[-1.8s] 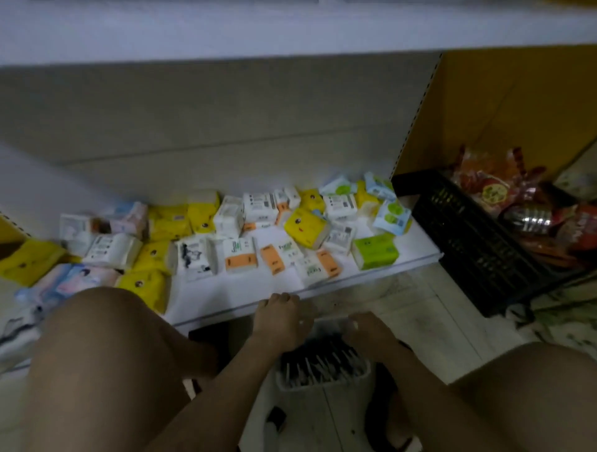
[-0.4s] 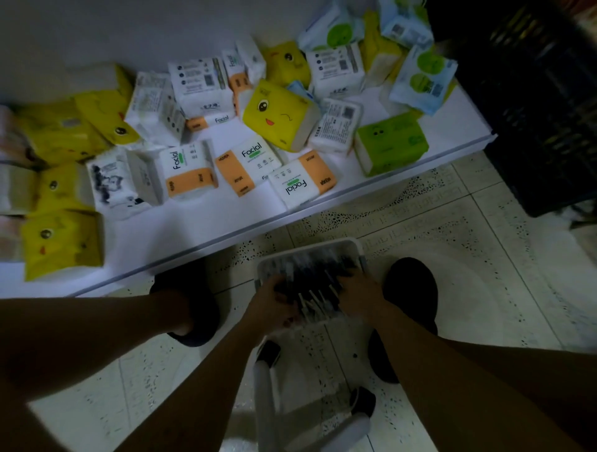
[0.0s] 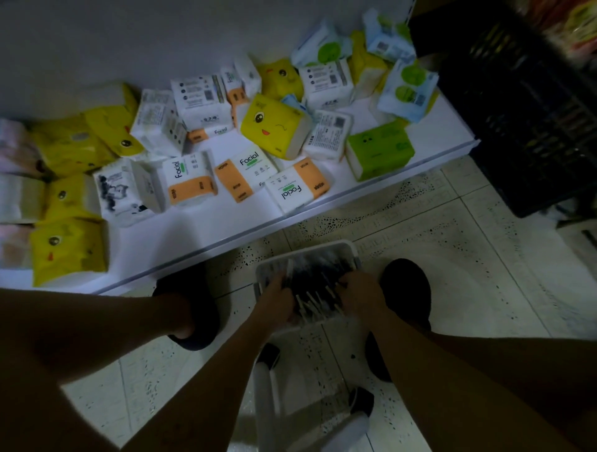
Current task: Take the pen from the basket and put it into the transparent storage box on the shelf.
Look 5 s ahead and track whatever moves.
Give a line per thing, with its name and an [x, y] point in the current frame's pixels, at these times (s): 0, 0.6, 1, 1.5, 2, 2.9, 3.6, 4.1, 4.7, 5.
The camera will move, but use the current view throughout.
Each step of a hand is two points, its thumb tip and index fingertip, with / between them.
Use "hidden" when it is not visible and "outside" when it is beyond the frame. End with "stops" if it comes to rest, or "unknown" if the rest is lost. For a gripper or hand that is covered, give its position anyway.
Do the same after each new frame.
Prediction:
black pen with clear cap: [283, 289] [276, 287] [263, 288] [158, 140] hidden hidden hidden hidden hidden hidden
black pen with clear cap: [340, 289] [344, 286] [325, 233] [169, 23] hidden hidden hidden hidden hidden hidden
left hand: [292, 286]/[298, 273] [278, 272]/[292, 286] [267, 271]/[272, 280] outside unknown
right hand: [340, 288]/[345, 298] [337, 291]/[333, 283] [316, 245]/[308, 232] unknown

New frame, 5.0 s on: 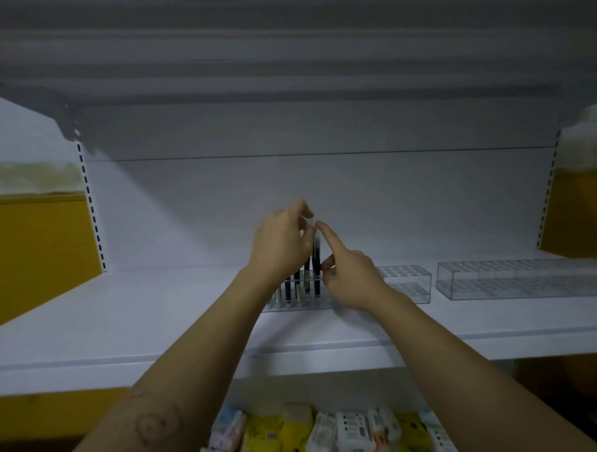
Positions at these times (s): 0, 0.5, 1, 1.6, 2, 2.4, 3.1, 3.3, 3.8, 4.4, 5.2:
left hand: [313, 223]/[309, 215] [301, 224]/[298, 210] [302, 244]/[301, 213] [401, 383]/[390, 342] outside outside outside outside outside outside outside
right hand: [326, 273]/[318, 218] [326, 273]/[318, 216] [320, 273]/[327, 211] [420, 378]/[425, 319] outside outside outside outside outside outside outside

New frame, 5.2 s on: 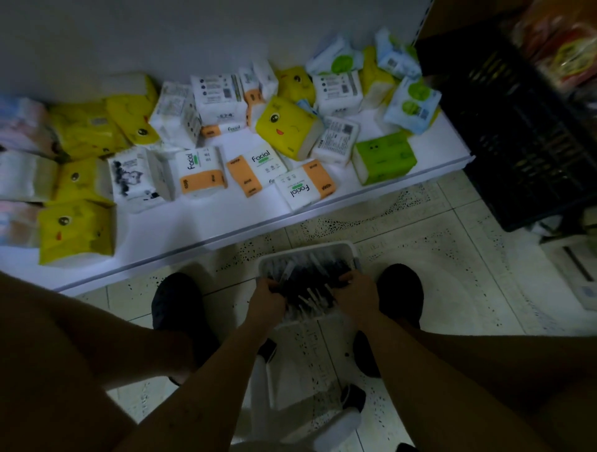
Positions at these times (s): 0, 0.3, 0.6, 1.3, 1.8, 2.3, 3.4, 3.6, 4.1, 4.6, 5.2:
black pen with clear cap: [281, 284] [285, 283] [272, 280] [257, 272] [183, 229] hidden hidden hidden hidden hidden hidden
black pen with clear cap: [333, 278] [335, 280] [335, 267] [295, 256] [256, 176] hidden hidden hidden hidden hidden hidden
left hand: [278, 299]/[280, 285] [281, 280]/[291, 276] [269, 271]/[282, 277] [252, 257]/[263, 257] [150, 172]/[162, 165] unknown
right hand: [333, 287]/[338, 280] [331, 297]/[332, 290] [335, 288]/[330, 283] [279, 251]/[275, 255] [204, 175]/[240, 223] unknown

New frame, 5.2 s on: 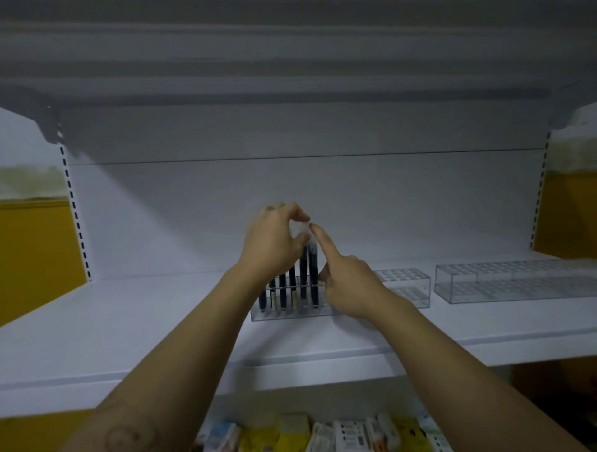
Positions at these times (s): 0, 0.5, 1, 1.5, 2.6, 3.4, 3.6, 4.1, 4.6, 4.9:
left hand: [308, 230]/[306, 216] [303, 249]/[304, 217] [371, 368]/[368, 345] outside outside outside outside outside outside outside
right hand: [326, 284]/[312, 220] [315, 284]/[334, 213] [400, 360]/[405, 307] outside outside outside outside outside outside outside

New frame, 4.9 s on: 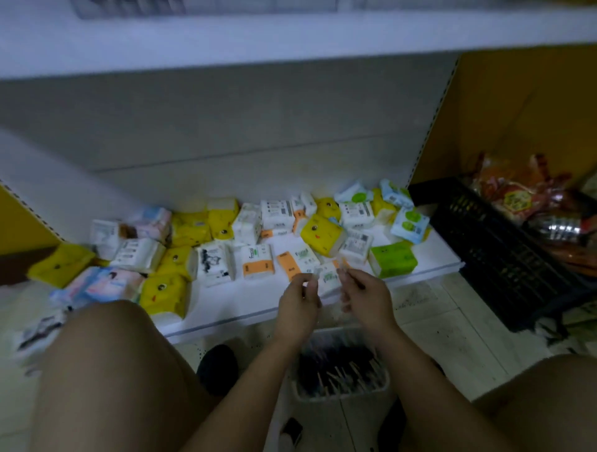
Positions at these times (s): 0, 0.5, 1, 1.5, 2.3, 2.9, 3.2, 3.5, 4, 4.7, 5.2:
black pen with clear cap: [305, 291] [299, 165] [239, 15] outside outside outside outside outside outside outside hidden
black pen with clear cap: [356, 281] [323, 142] [274, 8] outside outside outside outside outside outside outside hidden
left hand: [316, 276]/[320, 285] [292, 126]/[307, 129] outside outside outside outside outside outside outside [345, 271]/[336, 239] [330, 354]/[321, 334]
right hand: [339, 273]/[335, 279] [317, 122]/[305, 116] outside outside outside outside outside outside outside [359, 270]/[363, 238] [354, 353]/[358, 328]

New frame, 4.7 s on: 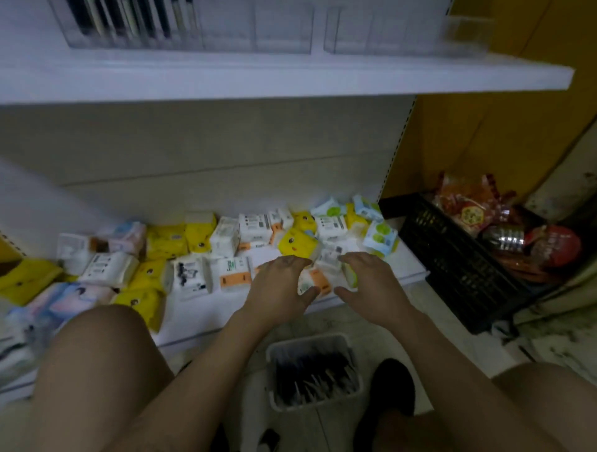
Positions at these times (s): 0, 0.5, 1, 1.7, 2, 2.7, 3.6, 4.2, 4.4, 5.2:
black pen with clear cap: hidden hidden hidden hidden hidden hidden [292, 381] [278, 321] [274, 305] [228, 166]
black pen with clear cap: hidden hidden hidden hidden hidden hidden [322, 369] [306, 318] [308, 297] [275, 170]
left hand: [321, 286]/[312, 257] [308, 367]/[299, 348] [301, 394]/[295, 399] [301, 395]/[296, 397] [296, 399]/[292, 393] [294, 387]/[289, 382] [296, 373]/[295, 357] [280, 307]/[288, 311] [273, 285]/[282, 290] [234, 115]/[230, 88]
right hand: [333, 285]/[336, 255] [330, 365]/[334, 341] [327, 399]/[327, 391] [314, 389]/[317, 378] [319, 399]/[316, 379] [319, 388]/[323, 394] [323, 377]/[321, 377] [307, 327]/[303, 332] [302, 296]/[297, 293] [264, 139]/[266, 92]

